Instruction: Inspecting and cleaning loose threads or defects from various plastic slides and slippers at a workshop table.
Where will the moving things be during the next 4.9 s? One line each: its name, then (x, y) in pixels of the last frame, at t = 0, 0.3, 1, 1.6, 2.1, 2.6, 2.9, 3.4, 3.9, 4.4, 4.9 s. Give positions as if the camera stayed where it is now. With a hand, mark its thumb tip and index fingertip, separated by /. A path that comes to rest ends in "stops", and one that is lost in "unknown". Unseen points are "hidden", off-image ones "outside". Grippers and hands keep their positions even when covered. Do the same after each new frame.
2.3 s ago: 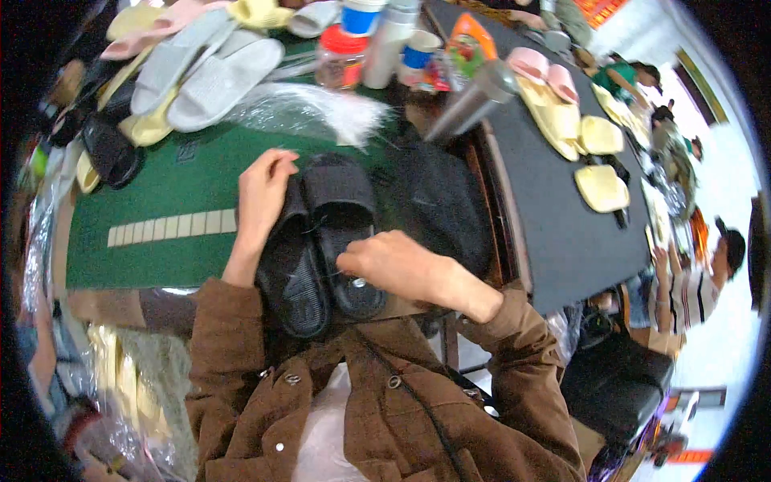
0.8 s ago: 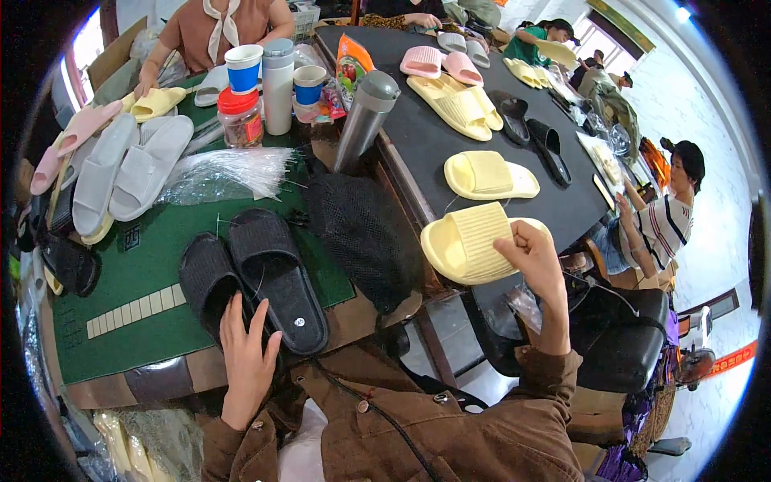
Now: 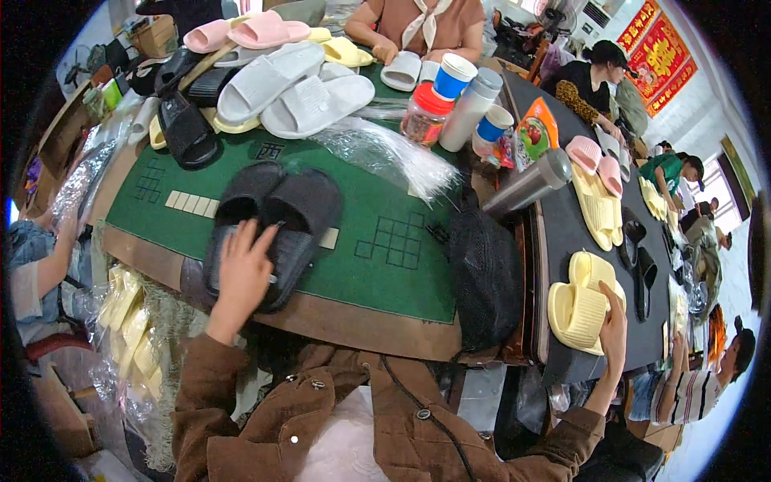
black slide (left foot): (241, 223) (160, 219) (144, 214) (144, 214) (144, 214) (144, 214) (144, 214) hidden hidden hidden hidden
black slide (right foot): (299, 235) (203, 213) (180, 216) stops
yellow slide (left foot): (578, 318) (578, 318) (504, 330) (327, 257) (323, 264) (343, 281) stops
yellow slide (right foot): (594, 280) (593, 277) (531, 264) (388, 247) (385, 260) (398, 286) (405, 272) stops
thin clear plastic loop tie: hidden hidden hidden hidden hidden hidden hidden (353, 300) (335, 357) (350, 365) (362, 355)
left hand: (260, 258)/(269, 226) (175, 238)/(178, 212) (221, 236)/(222, 213) (292, 266)/(276, 235) (299, 265)/(288, 217) (318, 274)/(324, 226) (336, 278)/(334, 236) (328, 254)/(356, 258) (306, 275)/(305, 245) (307, 315)/(309, 277) (341, 314)/(343, 307)
right hand: (601, 314)/(605, 283) (610, 310)/(607, 288) (553, 308)/(551, 290) (372, 240)/(372, 219) (405, 239)/(408, 209) (421, 280)/(430, 245) (444, 250)/(443, 243) (390, 310)/(387, 298) (382, 359)/(363, 343) (401, 358)/(391, 346) (397, 339)/(399, 332)

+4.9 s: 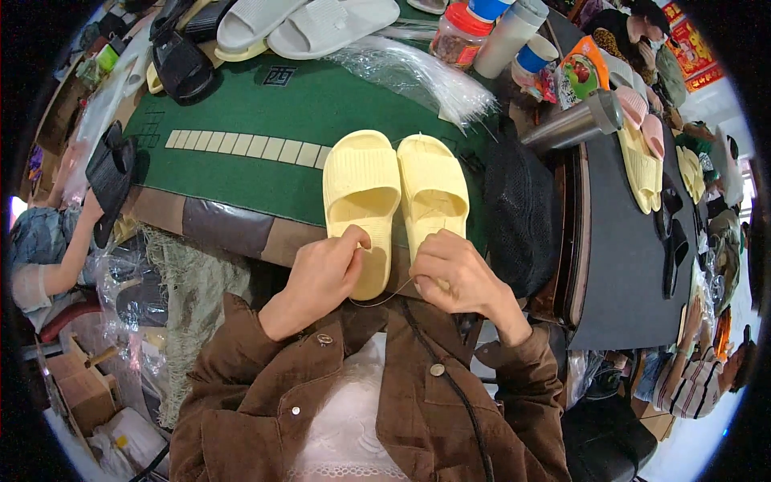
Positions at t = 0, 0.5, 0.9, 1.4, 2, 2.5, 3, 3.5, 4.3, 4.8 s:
yellow slide (right foot): (432, 202) (434, 213) (433, 213) (432, 208) (424, 219) stops
thin clear plastic loop tie: (379, 302) (396, 254) (405, 223) (398, 127) (396, 127) (406, 133) (389, 131) (404, 138) (405, 129) (408, 130)
left hand: (358, 252)/(360, 243) (363, 230)/(361, 212) (403, 234)/(376, 184) (418, 227)/(388, 195) (409, 210)/(389, 212) (411, 209)/(392, 204) (411, 205)/(392, 197) (401, 223)/(389, 203) (403, 128)/(397, 125) (406, 131)/(404, 130)
right hand: (420, 282)/(423, 276) (431, 249)/(426, 241) (435, 238)/(429, 221) (427, 226)/(419, 193) (456, 177)/(448, 166) (423, 143)/(436, 139) (392, 124)/(389, 120) (419, 125)/(410, 129) (417, 129)/(411, 124) (418, 134)/(410, 117)

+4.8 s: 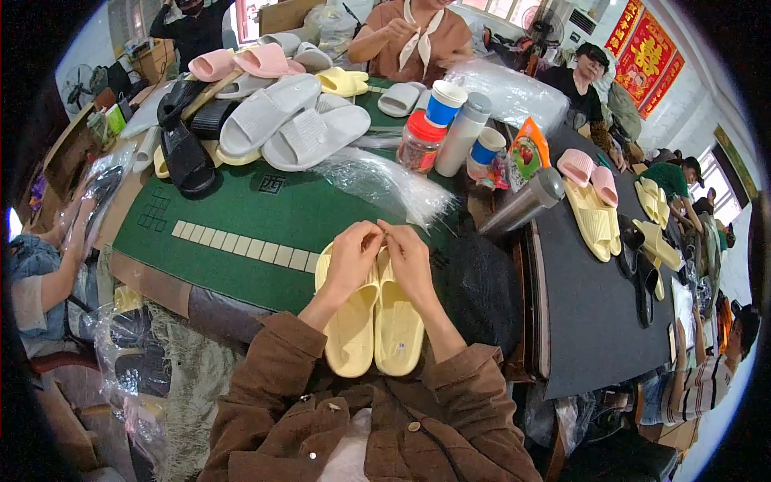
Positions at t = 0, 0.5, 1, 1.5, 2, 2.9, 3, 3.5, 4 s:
right hand: (389, 237)/(382, 222) (385, 240)/(381, 227) (390, 239)/(386, 229) (398, 234)/(396, 232) (400, 230)/(397, 229) (396, 233)/(394, 229) (396, 231)/(394, 226) (392, 235)/(388, 229) (394, 233)/(387, 225)

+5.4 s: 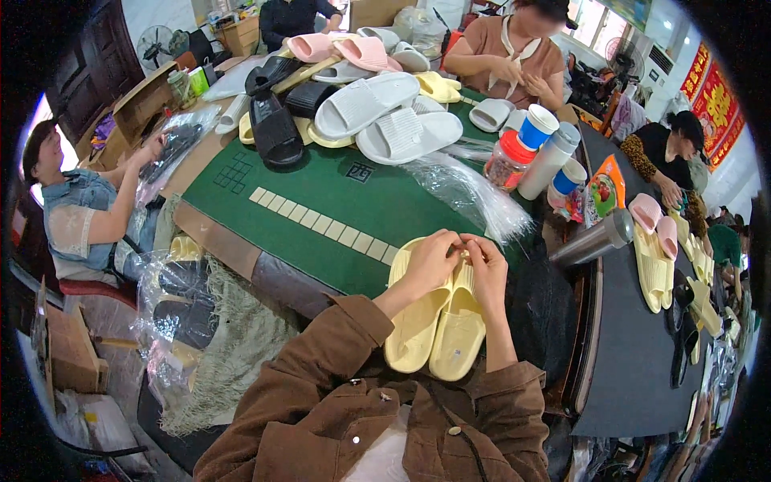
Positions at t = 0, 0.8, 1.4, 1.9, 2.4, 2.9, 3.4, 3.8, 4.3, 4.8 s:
left hand: (458, 250)/(456, 247) (446, 245)/(449, 241) (443, 239)/(455, 232) (444, 237)/(450, 234) (448, 241)/(453, 241) (440, 244)/(444, 245) stops
right hand: (470, 244)/(464, 238) (479, 235)/(467, 231) (570, 256)/(555, 248) unknown

